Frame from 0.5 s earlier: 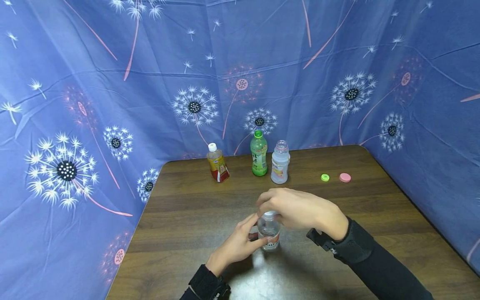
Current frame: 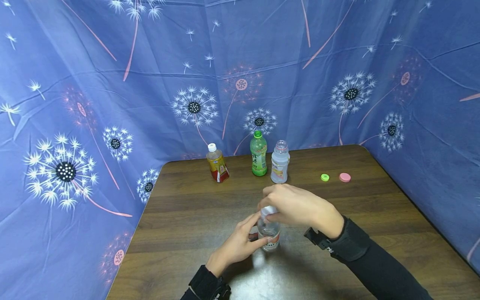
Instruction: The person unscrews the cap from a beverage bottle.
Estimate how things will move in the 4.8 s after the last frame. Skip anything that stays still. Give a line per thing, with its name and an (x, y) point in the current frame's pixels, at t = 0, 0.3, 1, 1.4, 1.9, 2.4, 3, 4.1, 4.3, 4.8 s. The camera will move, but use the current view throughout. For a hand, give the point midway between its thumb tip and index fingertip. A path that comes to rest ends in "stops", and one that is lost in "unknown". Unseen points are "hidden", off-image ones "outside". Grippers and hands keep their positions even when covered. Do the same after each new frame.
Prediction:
clear bottle with white label: (269, 232) (269, 232) (269, 232) (270, 233) (269, 233) (268, 233) (262, 228) (215, 189) (209, 184) (195, 175)
white bottle cap: (268, 212) (267, 209) (270, 213) (269, 212) (268, 212) (267, 212) (262, 203) (207, 170) (201, 165) (187, 156)
left hand: (271, 227) (272, 227) (272, 227) (272, 230) (272, 227) (272, 228) (265, 222) (214, 184) (208, 179) (192, 169)
right hand: (266, 220) (265, 216) (272, 222) (269, 221) (266, 220) (265, 220) (266, 213) (318, 207) (323, 209) (332, 213)

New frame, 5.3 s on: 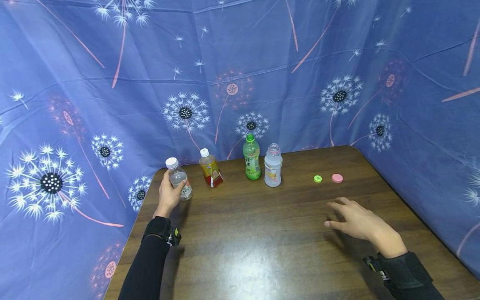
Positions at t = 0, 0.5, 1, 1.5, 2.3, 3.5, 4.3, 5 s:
green tea bottle: (252, 157) (252, 157) (252, 157) (252, 157) (252, 157) (254, 157) (251, 160) (243, 177)
left hand: (176, 175) (175, 176) (171, 176) (165, 176) (224, 168) (253, 146) (250, 148) (243, 164)
right hand: (328, 217) (328, 218) (325, 218) (323, 215) (314, 218) (301, 224) (301, 224) (301, 217)

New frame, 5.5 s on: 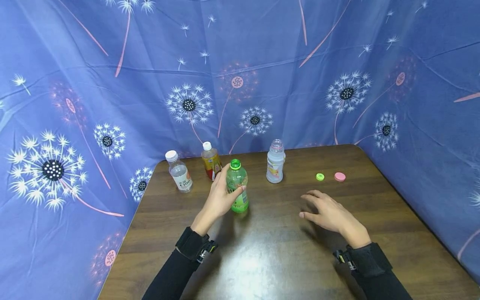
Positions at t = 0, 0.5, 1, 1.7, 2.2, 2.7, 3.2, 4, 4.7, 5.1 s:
green tea bottle: (238, 187) (243, 206) (251, 219) (256, 225) stops
lime green bottle cap: (319, 177) (319, 177) (319, 177) (319, 177) (318, 176) (317, 178) (313, 176) (293, 179) (269, 182) (255, 194)
left hand: (239, 175) (244, 193) (254, 206) (259, 216) stops
right hand: (304, 207) (307, 196) (309, 185) (317, 176) (321, 176) (321, 180) (315, 178) (294, 179) (270, 192) (255, 203)

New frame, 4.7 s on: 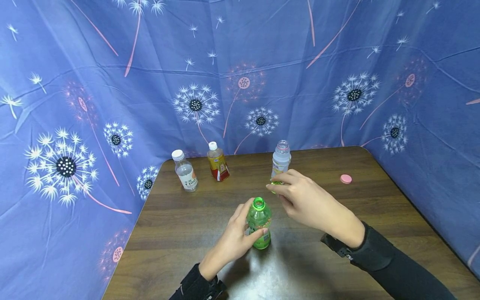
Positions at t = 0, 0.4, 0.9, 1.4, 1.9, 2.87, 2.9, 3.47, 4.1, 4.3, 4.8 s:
lime green bottle cap: (275, 182) (261, 194) (258, 198) stops
right hand: (276, 192) (260, 203) (257, 209) stops

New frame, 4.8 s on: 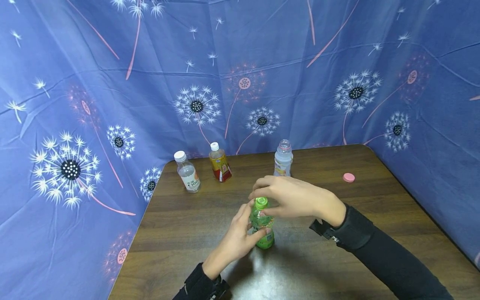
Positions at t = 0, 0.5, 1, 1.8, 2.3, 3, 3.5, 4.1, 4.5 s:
green tea bottle: (263, 225) (263, 225) (264, 225) (264, 224) (263, 224) (264, 224) (263, 224) (263, 224) (252, 216)
lime green bottle cap: (261, 202) (262, 203) (262, 203) (262, 201) (262, 204) (262, 202) (260, 200) (260, 201) (248, 193)
left hand: (267, 216) (267, 216) (268, 215) (268, 215) (268, 216) (268, 216) (266, 214) (267, 215) (253, 205)
right hand: (256, 210) (263, 210) (260, 212) (257, 208) (263, 208) (261, 210) (261, 208) (260, 208) (268, 194)

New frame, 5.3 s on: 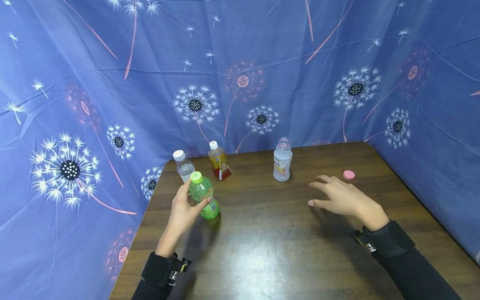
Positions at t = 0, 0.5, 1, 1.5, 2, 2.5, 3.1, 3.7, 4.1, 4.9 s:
green tea bottle: (205, 197) (179, 190) (164, 191) stops
lime green bottle cap: (196, 177) (168, 171) (150, 172) stops
left hand: (203, 188) (174, 181) (157, 181) (153, 180) (154, 180) (147, 178) (182, 173) (232, 168) (254, 160) (280, 152)
right hand: (312, 196) (342, 199) (352, 204) (353, 208) (352, 209) (352, 210) (353, 212) (351, 214) (352, 217) (349, 220)

